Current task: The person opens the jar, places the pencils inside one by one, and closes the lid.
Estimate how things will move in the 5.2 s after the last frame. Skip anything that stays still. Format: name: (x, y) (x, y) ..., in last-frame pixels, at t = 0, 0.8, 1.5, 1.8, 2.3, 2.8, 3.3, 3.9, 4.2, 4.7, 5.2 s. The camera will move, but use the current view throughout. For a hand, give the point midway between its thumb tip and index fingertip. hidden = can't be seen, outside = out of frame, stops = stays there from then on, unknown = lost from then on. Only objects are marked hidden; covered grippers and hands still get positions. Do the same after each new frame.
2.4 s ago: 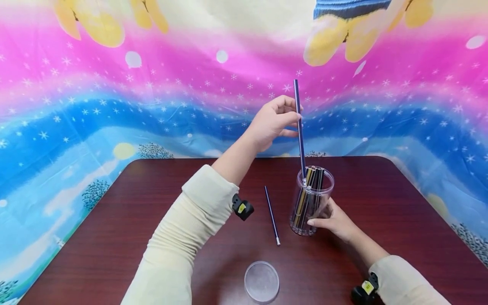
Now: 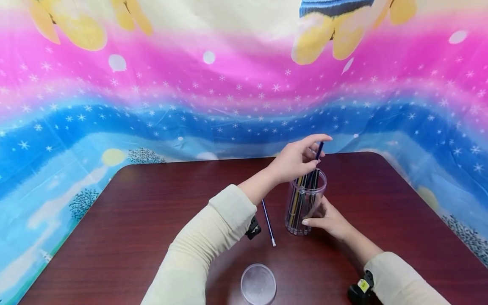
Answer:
blue striped pencil with white eraser: (267, 217) (267, 217) (267, 217) (267, 217) (267, 217) (267, 216) (254, 214) (252, 214) (254, 210) (255, 183) (265, 156)
left hand: (329, 151) (312, 165) (286, 173) (276, 182) (266, 195) (265, 202) (261, 200) (259, 198) (259, 190) (260, 161) (267, 132)

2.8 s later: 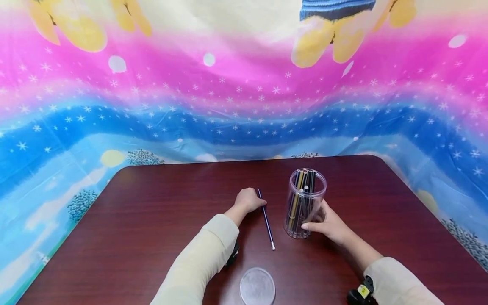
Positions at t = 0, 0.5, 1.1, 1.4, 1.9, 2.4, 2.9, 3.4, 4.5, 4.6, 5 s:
blue striped pencil with white eraser: (266, 219) (253, 216) (252, 216) (253, 212) (254, 185) (264, 159) (284, 135) (303, 140) (314, 163) (313, 165) (310, 169)
left hand: (264, 204) (261, 202) (258, 200) (259, 192) (260, 163) (267, 135) (285, 110) (308, 117) (331, 153) (330, 154) (328, 157)

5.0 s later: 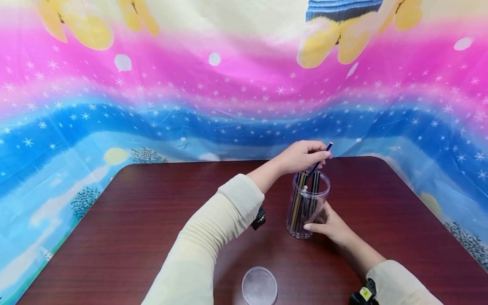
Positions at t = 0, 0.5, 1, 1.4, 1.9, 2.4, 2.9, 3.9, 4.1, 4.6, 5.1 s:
round clear plastic jar lid: (259, 286) (259, 286) (259, 286) (259, 286) (259, 286) (259, 286) (260, 288) (265, 267) (270, 251) (287, 196) (305, 179)
left hand: (333, 157) (331, 159) (316, 155) (297, 159) (278, 181) (271, 231) (267, 289) (274, 272) (280, 253) (297, 197) (313, 180)

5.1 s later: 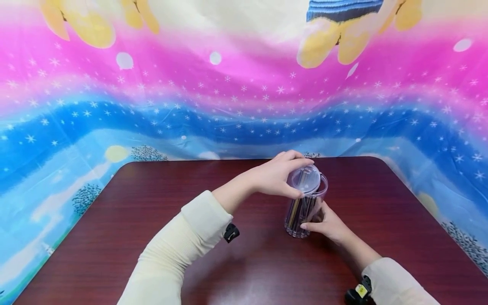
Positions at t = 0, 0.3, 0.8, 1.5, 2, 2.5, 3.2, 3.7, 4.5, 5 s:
round clear plastic jar lid: (303, 178) (309, 179) stops
left hand: (311, 179) (317, 178) (321, 180) (320, 182) (320, 184) (320, 182) (322, 182) (321, 183) (325, 185) (325, 182)

